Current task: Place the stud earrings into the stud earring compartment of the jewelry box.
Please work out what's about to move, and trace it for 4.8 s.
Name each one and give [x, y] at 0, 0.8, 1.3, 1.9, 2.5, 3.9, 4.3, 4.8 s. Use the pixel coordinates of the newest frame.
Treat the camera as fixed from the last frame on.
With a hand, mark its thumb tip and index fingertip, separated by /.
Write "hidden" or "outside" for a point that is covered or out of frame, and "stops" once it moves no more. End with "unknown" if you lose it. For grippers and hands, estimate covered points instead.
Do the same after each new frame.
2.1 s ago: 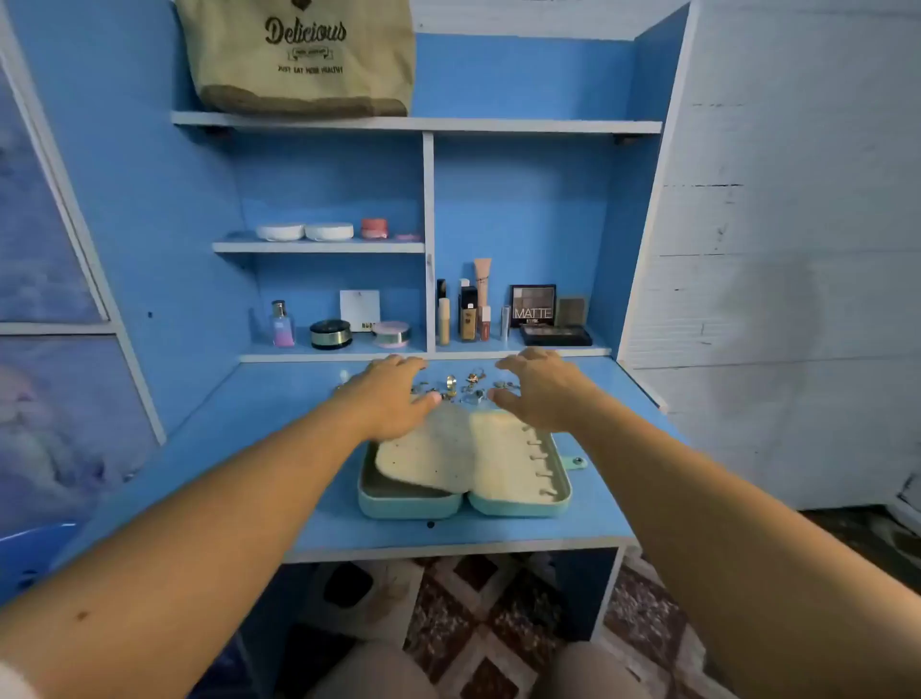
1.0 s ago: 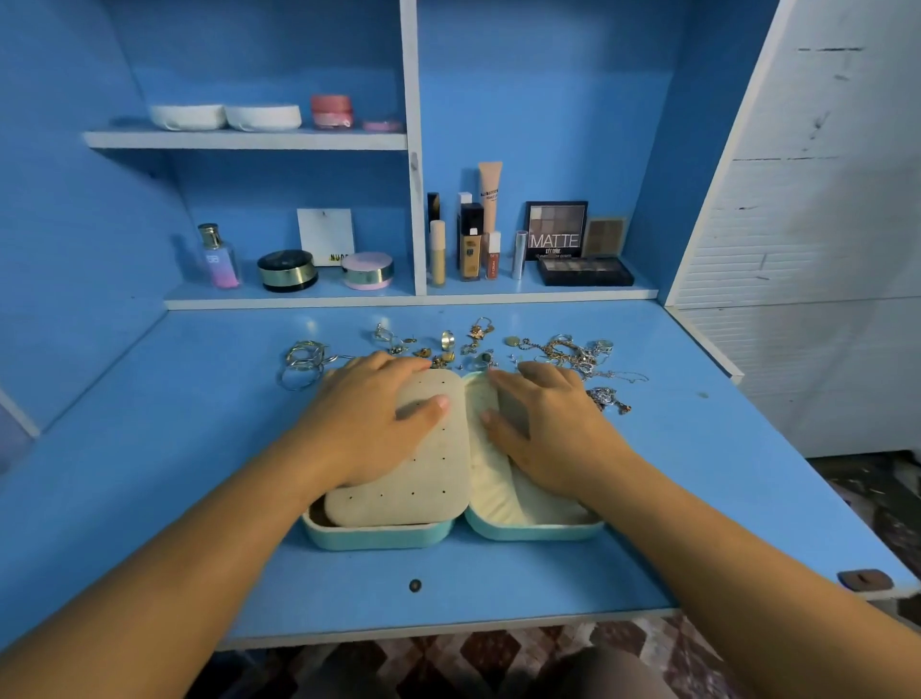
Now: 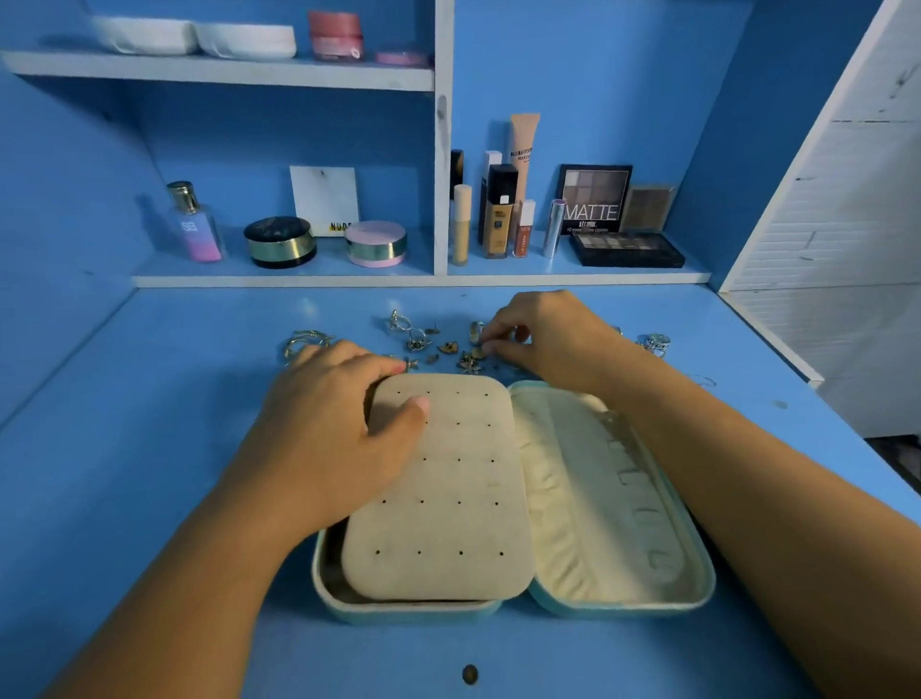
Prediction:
beige perforated earring panel: [437, 487] [577, 441] [597, 484] [598, 488] [598, 488] [610, 471] stops
green stud earring: [472, 357] [472, 357] [472, 357] [472, 357] hidden [602, 355] [601, 355] [595, 351]
left hand: [421, 393]/[409, 361] [566, 351]/[562, 289] [575, 472]/[543, 356] [474, 341]/[479, 332] [514, 323]/[512, 328] [593, 356]/[607, 343] [595, 358]/[608, 350] [599, 363]/[623, 309]
right hand: [486, 345]/[478, 338] [639, 365]/[605, 355] [612, 458]/[601, 353] [603, 445]/[586, 356] [609, 437]/[592, 357] [653, 372]/[601, 343] [651, 374]/[601, 346] [652, 364]/[605, 340]

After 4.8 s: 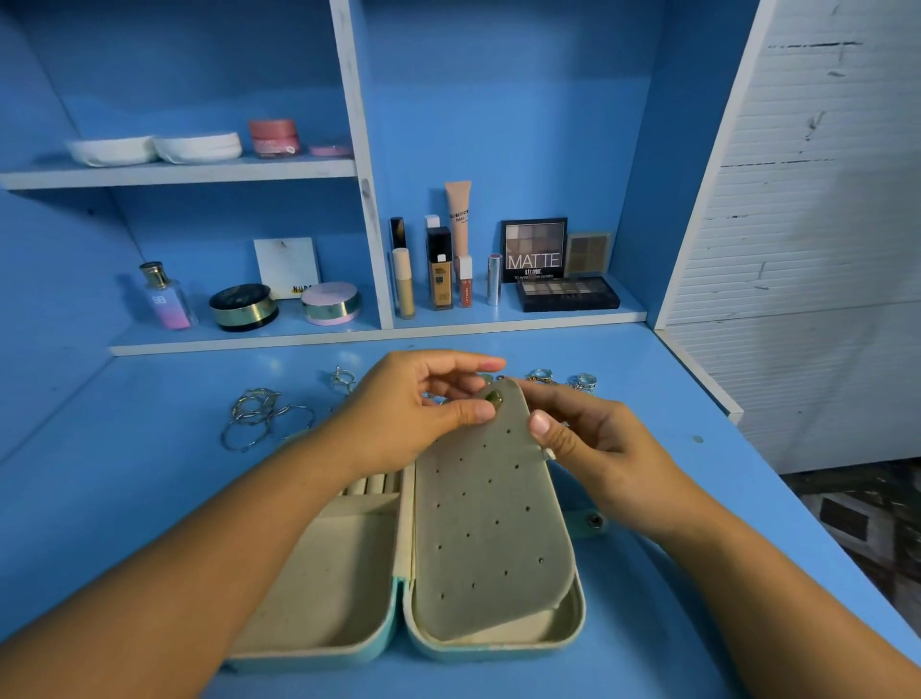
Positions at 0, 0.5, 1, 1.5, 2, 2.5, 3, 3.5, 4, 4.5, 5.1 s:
beige perforated earring panel: [489, 512] [456, 497] [357, 500] [370, 504] stops
green stud earring: [494, 399] [444, 377] [397, 376] [348, 376] stops
tiny earring back: hidden hidden hidden hidden hidden [467, 406] [383, 379] [381, 375] [377, 376] hidden hidden
left hand: [492, 411]/[507, 361] [449, 392]/[468, 360] [344, 396]/[357, 360] [364, 391]/[377, 345] [360, 392]/[374, 351] stops
right hand: [524, 412]/[496, 389] [502, 441]/[493, 418] [444, 481]/[456, 441] [493, 387]/[480, 379] [457, 408]/[458, 396] [464, 398]/[469, 395] [395, 378]/[388, 381] [386, 383]/[377, 385] [382, 390]/[371, 373] stops

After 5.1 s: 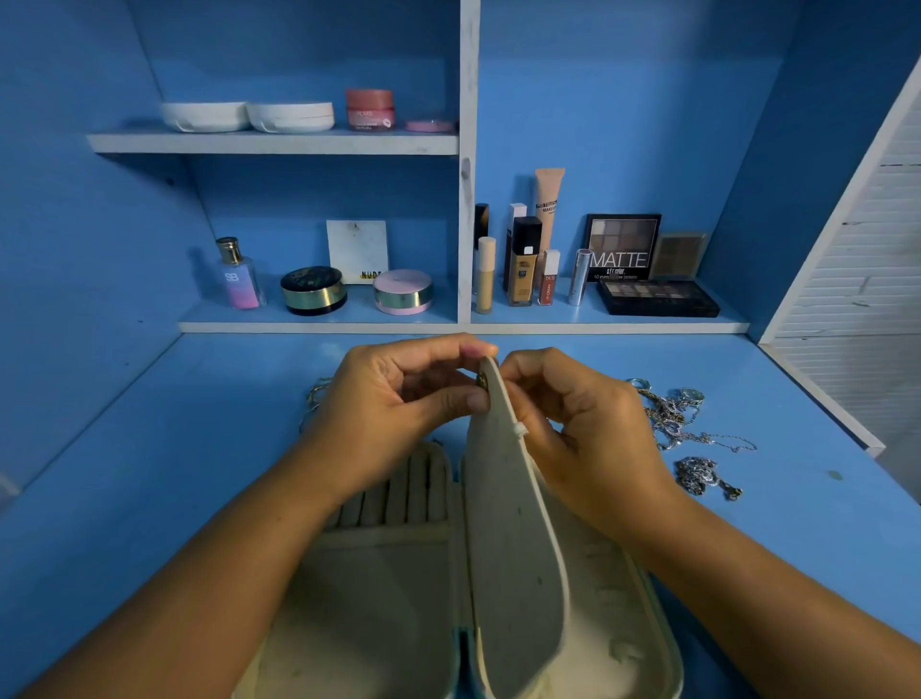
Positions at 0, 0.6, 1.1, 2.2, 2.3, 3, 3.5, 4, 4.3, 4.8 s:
beige perforated earring panel: [514, 530] [502, 528] [566, 551] [562, 567] stops
green stud earring: [482, 380] [478, 383] [584, 446] stops
green stud earring: hidden [575, 384] [575, 384] [575, 384] [575, 384] [575, 384] [577, 383] [580, 384] [583, 457] [585, 468]
left hand: [483, 400]/[495, 349] [479, 401]/[494, 349] [514, 472]/[536, 402] [413, 398]/[428, 382] [416, 389]/[428, 371] [483, 355]/[488, 342] [579, 380]/[582, 375] [574, 384]/[583, 381] [574, 465]/[582, 449] [587, 482]/[577, 486]
right hand: [495, 390]/[486, 375] [628, 505]/[599, 449] [629, 507]/[594, 452] [629, 514]/[599, 459] [627, 511]/[600, 461] [629, 511]/[600, 460] [631, 511]/[599, 455] [634, 511]/[599, 455] [636, 514]/[600, 458] [632, 511]/[602, 461]

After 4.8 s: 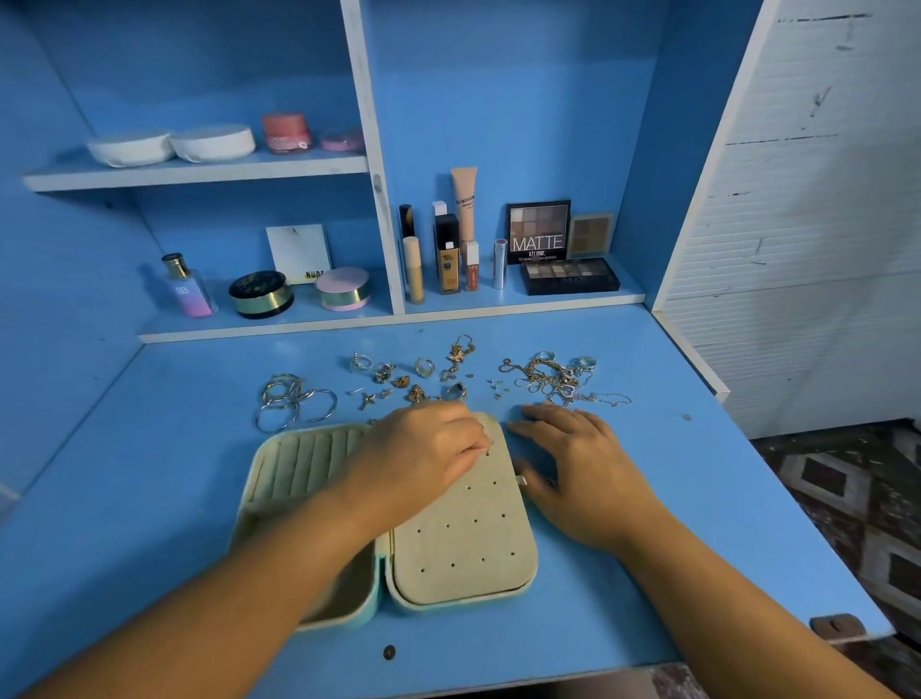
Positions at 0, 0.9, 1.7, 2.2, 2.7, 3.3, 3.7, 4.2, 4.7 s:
beige perforated earring panel: [460, 513] [460, 513] [414, 483] [405, 480] [404, 480] [400, 478] stops
green stud earring: [479, 433] [482, 449] [415, 404] [400, 404] [400, 404] [395, 403] [385, 406] stops
tiny earring back: hidden hidden hidden hidden hidden hidden [472, 376] [395, 404] [394, 400]
left hand: [481, 443]/[478, 447] [474, 441]/[465, 390] [405, 413]/[416, 361] [389, 409]/[401, 360] [386, 409]/[401, 358] [379, 412]/[395, 356] stops
right hand: [519, 462]/[508, 425] [515, 434]/[489, 409] [538, 389]/[530, 372] [504, 393]/[500, 385] [491, 385]/[489, 375] [467, 366]/[463, 358] [468, 361]/[470, 356] [396, 413]/[394, 418] [396, 402]/[388, 410]

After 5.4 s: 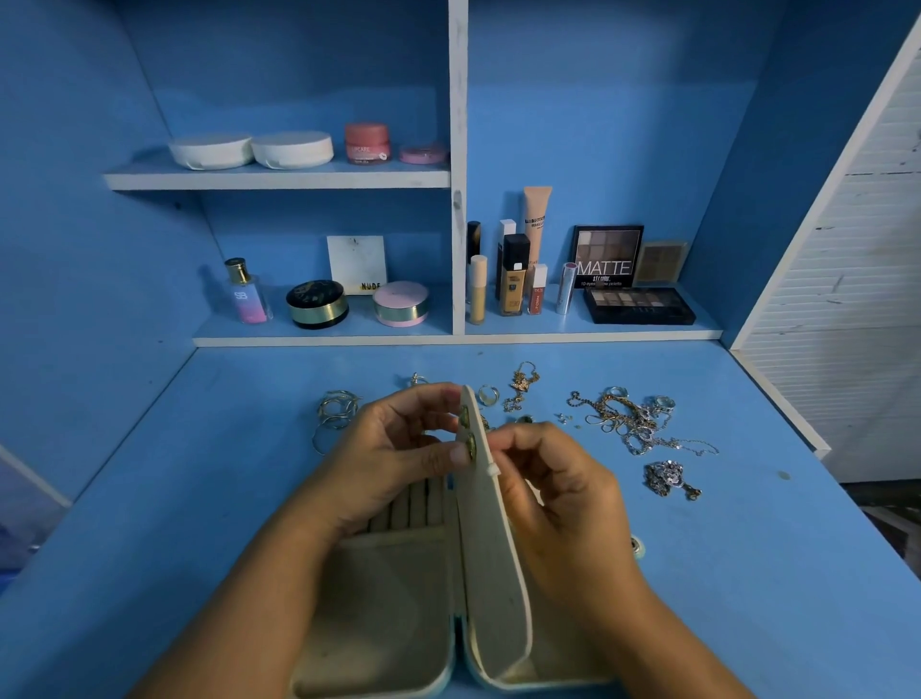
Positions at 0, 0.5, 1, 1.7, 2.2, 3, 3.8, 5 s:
beige perforated earring panel: [492, 533] [495, 532] [506, 539] [540, 563] [540, 561] [540, 561] [540, 561] [546, 552]
green stud earring: [471, 448] [475, 447] [494, 452] [578, 512] stops
small silver stud earring: hidden hidden hidden [434, 435] [434, 435] [452, 424] [534, 480] [544, 472]
left hand: [472, 459]/[477, 397] [477, 456]/[479, 395] [500, 456]/[495, 399] [507, 545]/[485, 448] [495, 510]/[475, 446] [454, 416]/[450, 422] [531, 462]/[523, 489] [576, 615]/[535, 453]
right hand: [482, 454]/[476, 446] [488, 446]/[480, 450] [548, 459]/[506, 423] [582, 560]/[573, 484] [604, 536]/[593, 491] [610, 546]/[597, 505] [610, 544]/[595, 499] [606, 494]/[605, 515]

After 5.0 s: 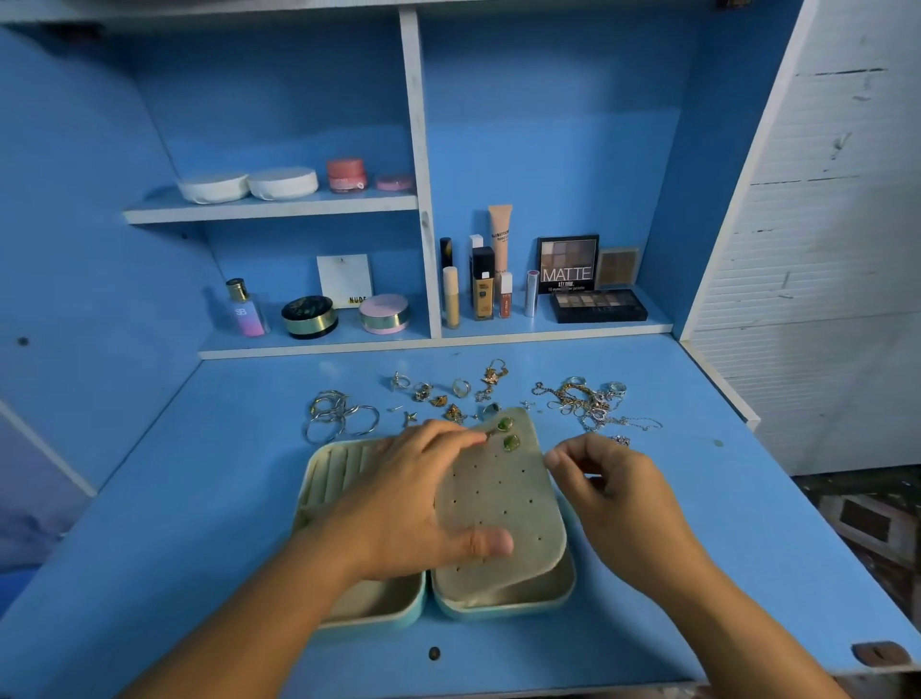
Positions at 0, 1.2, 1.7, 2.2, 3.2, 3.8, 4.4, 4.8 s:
beige perforated earring panel: [499, 504] [440, 478] stops
tiny earring back: hidden hidden hidden [533, 397] [491, 378] [451, 412] hidden hidden
left hand: [513, 540]/[492, 427] [468, 562]/[449, 410] [465, 568]/[447, 411] [467, 567]/[448, 410] [459, 563]/[440, 412] [461, 562]/[443, 420] [460, 564]/[449, 412] [463, 570]/[447, 409]
right hand: [548, 454]/[547, 470] [563, 421]/[542, 408] [530, 420]/[526, 414] [534, 392]/[535, 391] [491, 375]/[493, 391] [456, 404]/[451, 417] [450, 405]/[445, 414] [454, 405]/[446, 410]

